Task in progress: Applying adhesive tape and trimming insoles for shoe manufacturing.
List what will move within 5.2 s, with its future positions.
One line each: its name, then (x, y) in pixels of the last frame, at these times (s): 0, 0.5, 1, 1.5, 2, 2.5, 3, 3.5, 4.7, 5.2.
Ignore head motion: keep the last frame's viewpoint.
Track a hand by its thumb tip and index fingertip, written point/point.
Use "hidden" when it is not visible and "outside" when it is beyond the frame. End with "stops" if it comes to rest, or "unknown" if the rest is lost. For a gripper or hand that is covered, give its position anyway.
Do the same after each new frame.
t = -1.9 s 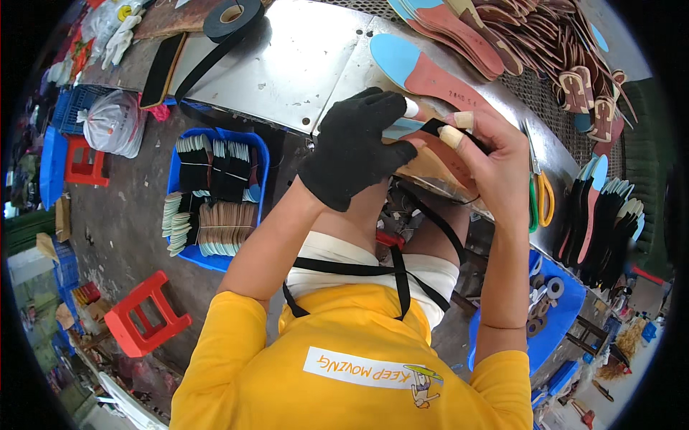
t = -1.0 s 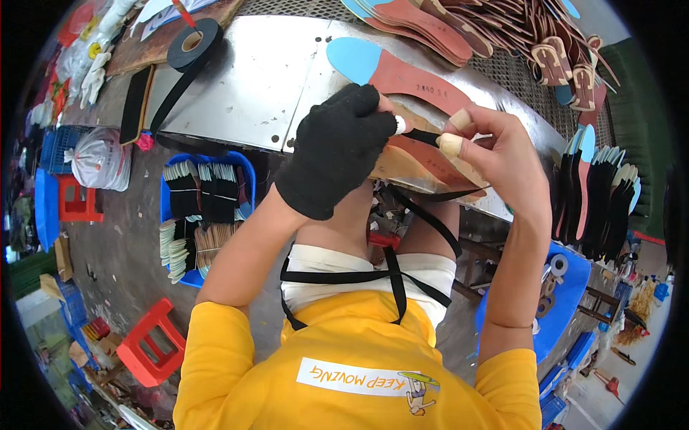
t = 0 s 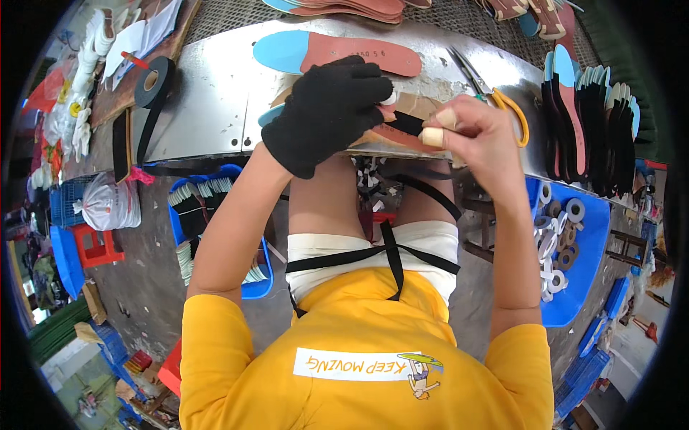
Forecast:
pink and blue insole: (371, 127) (348, 128) (317, 203) (368, 165) (368, 157) (332, 154) (334, 161) (332, 178) (352, 155) (392, 162)
green and yellow handled scissors: (490, 97) (490, 97) (490, 97) (490, 97) (490, 97) (490, 97) (490, 97) (489, 110) (480, 121) (480, 121)
black adhesive tape strip: (408, 124) (419, 136) (427, 165) (386, 169) (405, 193) (395, 178) (386, 178) (352, 169) (431, 224) (431, 224)
left hand: (384, 118)/(381, 99) (400, 136)/(401, 121) (318, 219)/(321, 184) (339, 141)/(352, 132) (335, 119)/(348, 110) (330, 156)/(348, 142) (319, 158)/(346, 139) (293, 160)/(319, 149) (384, 172)/(376, 146) (367, 141)/(362, 141)
right hand: (429, 135)/(429, 124) (428, 148)/(431, 139) (476, 168)/(471, 175) (400, 190)/(404, 181) (388, 176)/(395, 162) (400, 194)/(396, 157) (424, 178)/(413, 163) (496, 143)/(503, 125) (418, 166)/(421, 175) (390, 176)/(423, 180)

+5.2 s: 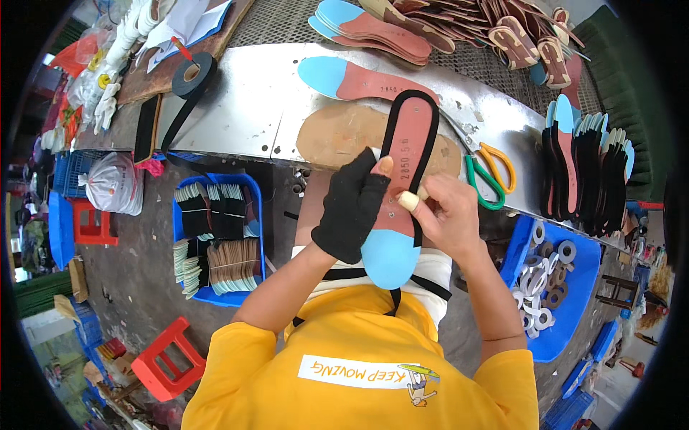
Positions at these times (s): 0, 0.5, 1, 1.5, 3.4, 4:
pink and blue insole: (401, 188) (403, 203) (415, 189) (392, 188) (568, 149) (568, 149)
black adhesive tape strip: (428, 285) (428, 285) (428, 285) (428, 285) (247, 126) (375, 159)
left hand: (386, 163)/(380, 164) (397, 192)/(396, 181) (396, 193)/(410, 163) (389, 201)/(384, 151) (218, 147)/(221, 141) (368, 173)/(381, 178)
right hand: (402, 196)/(429, 202) (402, 151)/(414, 110) (447, 110)/(442, 126) (424, 151)/(421, 158) (499, 128)/(511, 113) (400, 110)/(415, 84)

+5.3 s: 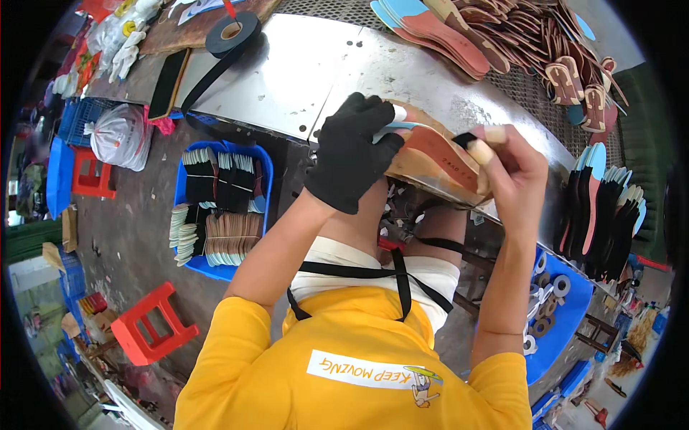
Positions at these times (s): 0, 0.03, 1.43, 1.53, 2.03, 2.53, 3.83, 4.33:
pink and blue insole: (425, 145) (423, 145) (423, 153) (428, 152) (449, 167) (451, 174) (452, 214) (461, 193)
black adhesive tape strip: (464, 140) (454, 134) (439, 146) (450, 153) (463, 162) (464, 177) (459, 213) (482, 213)
left hand: (403, 139)/(403, 113) (403, 139)/(402, 114) (404, 143)/(430, 132) (417, 142)/(431, 129) (445, 153)/(454, 143) (448, 167)/(457, 156) (453, 167)/(450, 146) (465, 128)/(456, 118)
right hand: (471, 150)/(468, 140) (462, 145)/(460, 134) (450, 157)/(457, 153) (450, 157)/(458, 154) (489, 176)/(489, 166) (487, 192)/(491, 184) (462, 229)/(475, 224) (467, 206)/(476, 200)

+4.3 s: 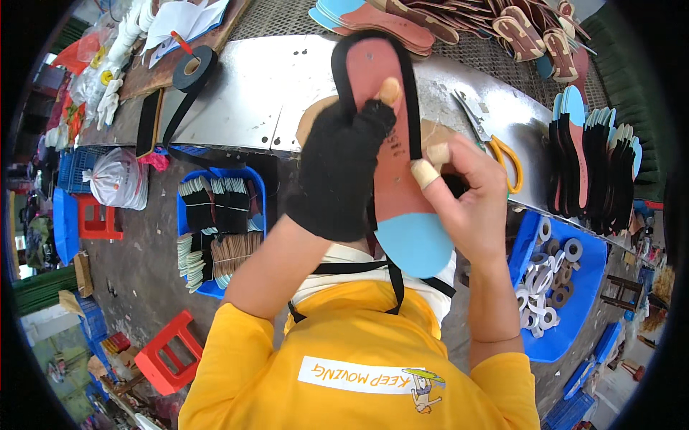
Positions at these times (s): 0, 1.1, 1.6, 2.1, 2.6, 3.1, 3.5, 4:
pink and blue insole: (396, 159) (233, 176) (322, 172) (335, 176) (339, 178) (358, 178) (377, 180) (369, 176)
green and yellow handled scissors: (490, 145) (482, 146) (449, 204) (420, 218) (427, 226) (481, 158) (460, 148) (460, 148)
black adhesive tape strip: (450, 183) (324, 154) (367, 142) (378, 148) (387, 164) (444, 208) stops
left hand: (383, 96)/(389, 92) (244, 130)/(256, 117) (299, 138)/(320, 134) (315, 142)/(334, 143) (332, 145)/(350, 151) (348, 147)/(367, 155) (363, 150)/(384, 152) (393, 169)/(394, 160)
right hand: (417, 174)/(426, 166) (489, 159)/(489, 141) (431, 241)/(442, 208) (420, 259)/(416, 228) (442, 263)/(417, 235) (470, 181)/(481, 178) (432, 184)/(430, 164) (407, 189)/(429, 205)

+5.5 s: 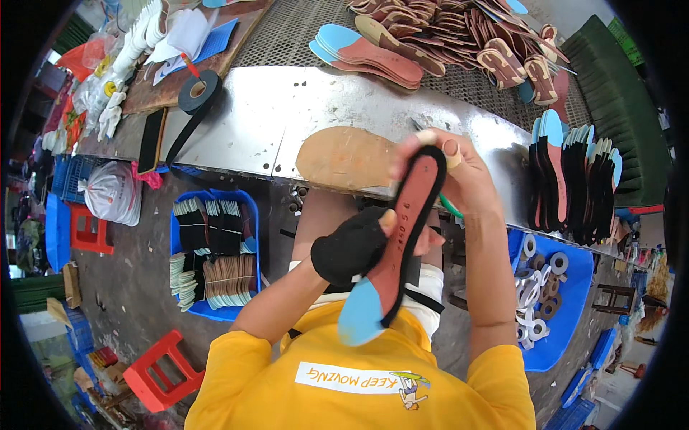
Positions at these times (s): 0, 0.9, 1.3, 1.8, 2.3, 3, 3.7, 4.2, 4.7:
pink and blue insole: (396, 243) (413, 202) (410, 196) (395, 196) (566, 156) (560, 164) stops
stack of pink and blue insoles: (366, 57) (366, 57) (366, 57) (366, 57) (366, 57) (362, 55) (375, 64) (345, 92) (357, 103)
black adhesive tape strip: (430, 230) (430, 230) (430, 230) (439, 230) (351, 207) (332, 139) (321, 123) (300, 109) (321, 125)
left hand: (387, 208)/(416, 209) (381, 245)/(389, 216) (383, 236)/(384, 217) (367, 231)/(376, 206) (349, 199)/(364, 159) (332, 145)/(332, 148) (323, 127)/(333, 127) (294, 100)/(291, 100) (309, 85)/(307, 99)
right hand: (435, 128)/(405, 146) (438, 154)/(436, 143) (409, 160)/(431, 123) (447, 158)/(446, 123) (553, 184)/(574, 171) (395, 79)/(400, 67) (368, 83)/(396, 65) (376, 123)/(386, 88) (330, 63)/(324, 43)

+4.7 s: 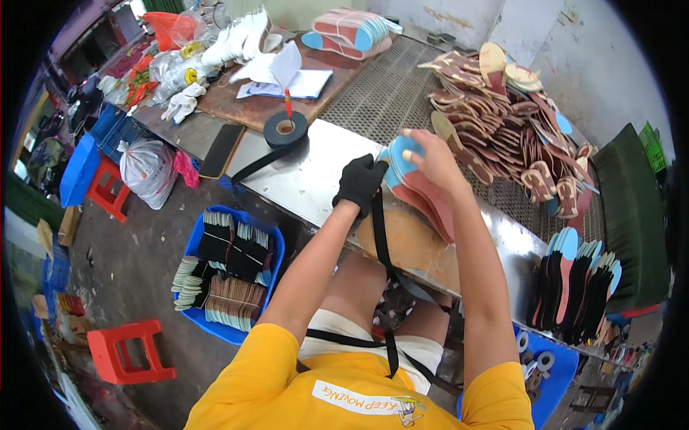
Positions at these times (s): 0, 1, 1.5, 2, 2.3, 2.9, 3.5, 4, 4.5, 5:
pink and blue insole: (420, 177) (523, 144) (413, 231) (413, 231) (413, 231) (419, 232) (410, 243) (409, 243) (417, 247) (417, 250)
stack of pink and blue insoles: (417, 191) (398, 173) stops
black adhesive tape strip: (378, 199) (359, 207) (393, 277) (417, 272) (471, 283) (453, 275) (417, 232) (416, 233) (430, 240) (428, 246)
left hand: (383, 163)/(376, 174) (347, 161)/(341, 156) (404, 299)/(407, 300) (418, 287)/(423, 286) (377, 217)/(360, 207) (394, 228)/(401, 202) (400, 244)/(402, 225) (404, 241)/(400, 224) (404, 235)/(411, 225) (402, 240)/(422, 233)
right hand: (408, 152)/(408, 133) (571, 153)/(573, 138) (438, 198)/(438, 175) (459, 272)/(465, 260) (478, 277)/(472, 274) (450, 277)/(451, 270) (426, 237)/(426, 228) (421, 238)/(422, 224) (436, 236)/(435, 233) (437, 258)/(443, 254)

